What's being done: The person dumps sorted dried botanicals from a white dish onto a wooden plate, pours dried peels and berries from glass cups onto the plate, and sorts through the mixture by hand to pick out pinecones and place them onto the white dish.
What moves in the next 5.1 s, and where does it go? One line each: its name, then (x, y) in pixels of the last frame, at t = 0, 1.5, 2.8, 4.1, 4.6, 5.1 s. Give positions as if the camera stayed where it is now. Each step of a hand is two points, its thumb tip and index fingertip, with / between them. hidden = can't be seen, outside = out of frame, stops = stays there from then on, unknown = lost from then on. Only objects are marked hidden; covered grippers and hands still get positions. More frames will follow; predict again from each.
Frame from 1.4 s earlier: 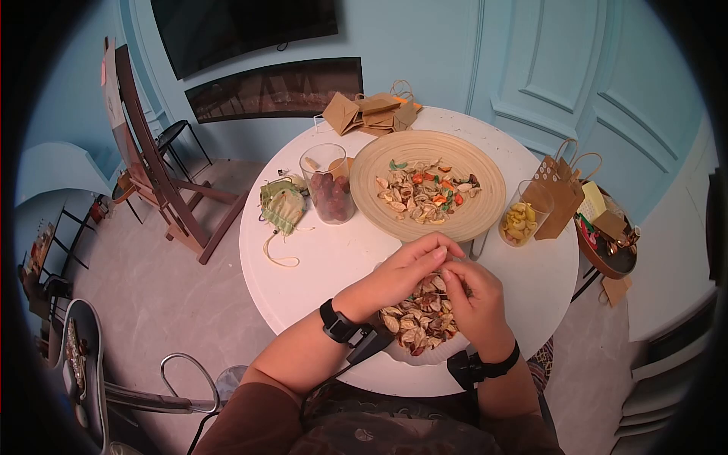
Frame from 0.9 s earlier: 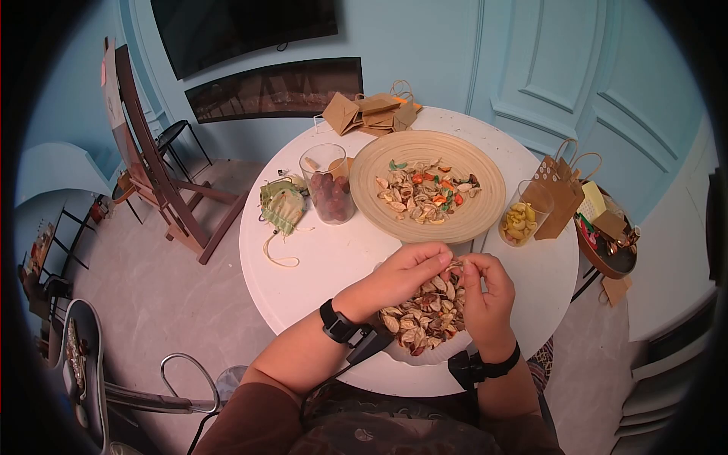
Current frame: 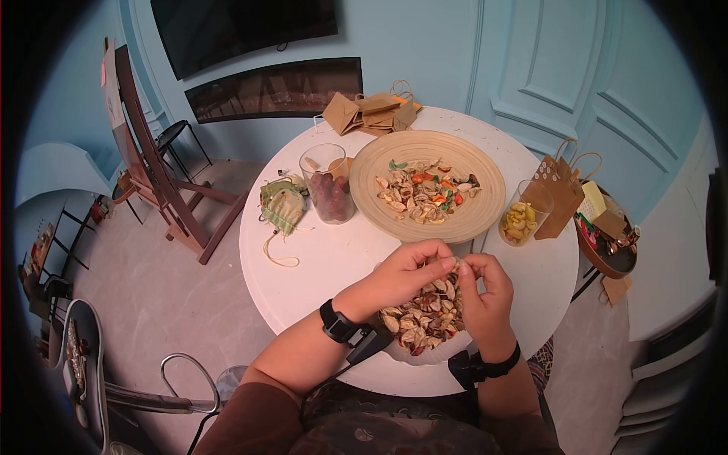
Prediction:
left hand: (451, 262)/(451, 272) (451, 268)/(447, 275) (452, 265)/(435, 284) (453, 263)/(437, 282) (452, 264)/(445, 279) (451, 263)/(445, 278)
right hand: (461, 267)/(462, 263) (450, 271)/(455, 278) (448, 272)/(453, 278) (447, 273)/(450, 277) (448, 273)/(455, 274) (449, 272)/(461, 271)

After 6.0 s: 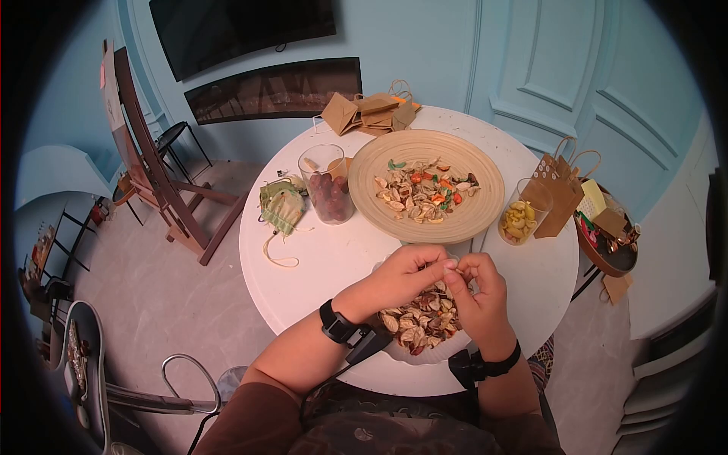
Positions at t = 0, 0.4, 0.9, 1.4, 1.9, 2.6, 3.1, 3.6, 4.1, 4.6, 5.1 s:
right hand: (446, 272)/(457, 269) (444, 273)/(455, 272) (445, 272)/(453, 277) (421, 298)/(416, 272) (417, 304)/(420, 287) (425, 297)/(430, 291) (431, 300)/(434, 297) (432, 305)/(436, 301) (433, 317)/(438, 309) stops

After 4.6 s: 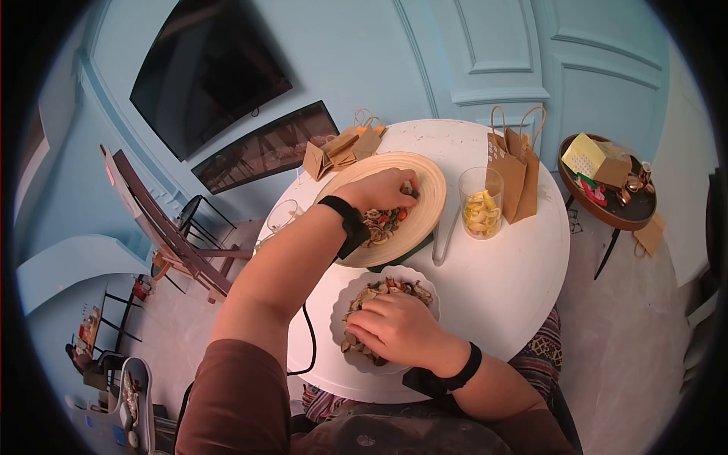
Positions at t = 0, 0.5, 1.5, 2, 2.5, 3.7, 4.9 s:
handful of dried botanicals: hidden hidden (366, 217) (370, 214) (382, 211) (379, 200) (336, 204)
left hand: (410, 201)/(413, 191) (383, 204)/(385, 198) (367, 235)/(369, 210) (380, 209)/(375, 200) (399, 221)/(386, 197) (385, 202)/(375, 196) (337, 175)/(341, 190)
right hand: (356, 331)/(357, 324) (356, 330)/(360, 324) (354, 329)/(361, 325) (354, 329)/(362, 325) (353, 331)/(358, 324) (355, 332)/(360, 325) (355, 315)/(357, 311)

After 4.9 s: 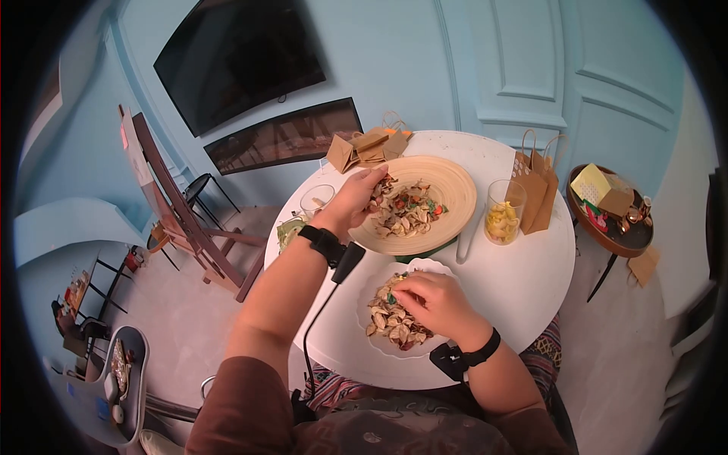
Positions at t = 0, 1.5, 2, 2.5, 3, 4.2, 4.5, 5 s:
handful of dried botanicals: (380, 193) (392, 265) (390, 269) (392, 270) (390, 267) (388, 266) (385, 264) (389, 273)
orange dried piece: hidden (394, 250) (394, 255) (396, 256) (392, 255) (395, 256) (386, 253) (398, 270)
left hand: (386, 166)/(386, 180) (389, 236)/(401, 247) (390, 238)/(400, 249) (391, 239)/(402, 249) (388, 237)/(399, 248) (386, 237)/(400, 249) (382, 236)/(395, 246) (393, 242)/(399, 248)
right hand: (398, 295)/(400, 292) (415, 260)/(413, 248) (405, 274)/(404, 256) (408, 270)/(406, 255) (414, 266)/(411, 251) (413, 263)/(411, 254) (418, 259)/(416, 255) (409, 267)/(409, 248)

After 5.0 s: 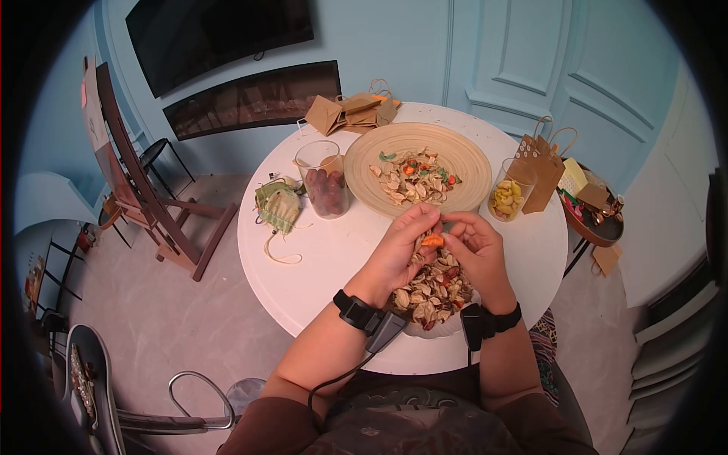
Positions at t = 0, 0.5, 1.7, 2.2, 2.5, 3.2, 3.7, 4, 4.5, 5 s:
orange dried piece: (432, 241) (431, 296) stops
pale dried petal pod: hidden hidden (443, 227) (448, 226) stops
left hand: (430, 209)/(435, 216) (429, 206)/(439, 213) (434, 209)/(448, 218) (438, 214)/(447, 220) (439, 218)/(446, 219) (437, 224)/(441, 219) stops
right hand: (445, 238)/(445, 217) (443, 240)/(440, 214) (450, 234)/(447, 228) (453, 232)/(451, 227) (455, 232)/(453, 228) (462, 227)/(458, 224) (473, 222)/(468, 221) (471, 222)/(465, 219) stops

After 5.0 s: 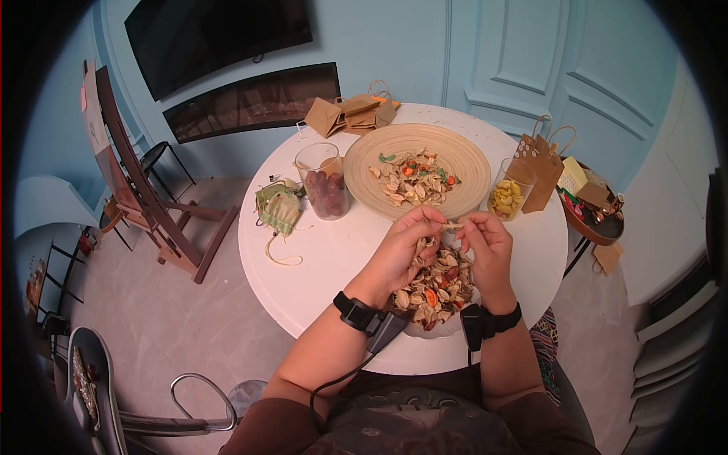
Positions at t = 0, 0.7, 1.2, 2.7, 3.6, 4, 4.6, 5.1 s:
right hand: (466, 223)/(460, 221) (465, 221)/(459, 221) (465, 221)/(459, 221) (447, 230)/(445, 228) (461, 223)/(460, 222) (456, 226)/(455, 230) stops

